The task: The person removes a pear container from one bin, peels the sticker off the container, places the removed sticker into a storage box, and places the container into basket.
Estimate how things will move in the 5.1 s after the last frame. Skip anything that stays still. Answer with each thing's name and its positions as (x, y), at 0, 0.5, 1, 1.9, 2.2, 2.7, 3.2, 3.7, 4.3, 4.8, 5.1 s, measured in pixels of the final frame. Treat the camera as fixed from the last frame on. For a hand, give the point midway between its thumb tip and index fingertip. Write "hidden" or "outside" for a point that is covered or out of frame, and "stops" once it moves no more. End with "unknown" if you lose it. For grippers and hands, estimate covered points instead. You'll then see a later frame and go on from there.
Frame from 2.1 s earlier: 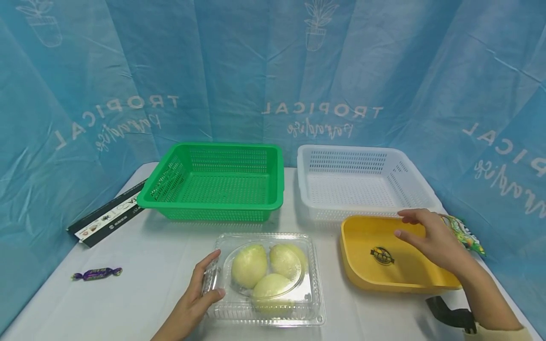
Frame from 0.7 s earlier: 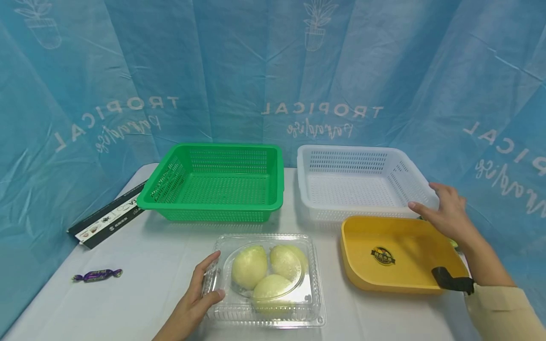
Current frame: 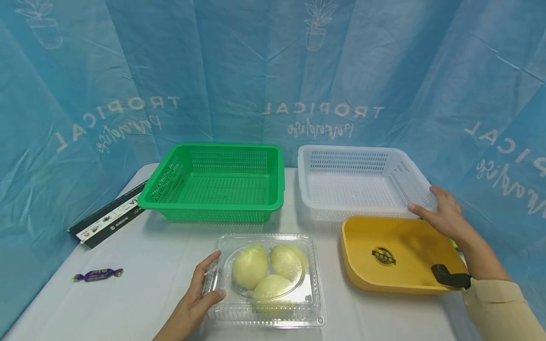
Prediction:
clear plastic container of pears: (268, 279) (268, 279) (268, 280) (271, 278) (271, 277) (270, 267) (289, 236) (308, 205) (320, 181) (334, 175) (343, 174)
left hand: (218, 267) (218, 267) (218, 266) (222, 265) (220, 263) (218, 250) (231, 218) (252, 187) (271, 163) (289, 154) (301, 152)

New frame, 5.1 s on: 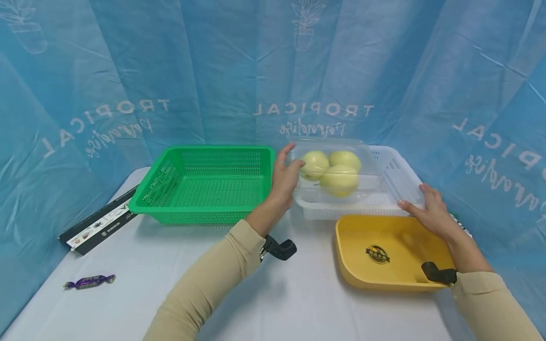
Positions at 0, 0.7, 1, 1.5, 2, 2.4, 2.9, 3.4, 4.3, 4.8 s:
clear plastic container of pears: (334, 173) (343, 175) (345, 179) (346, 184) stops
left hand: (292, 152) (309, 153) (312, 156) (315, 161) (317, 163) (317, 166) (315, 170) (317, 172) (317, 171) (318, 177)

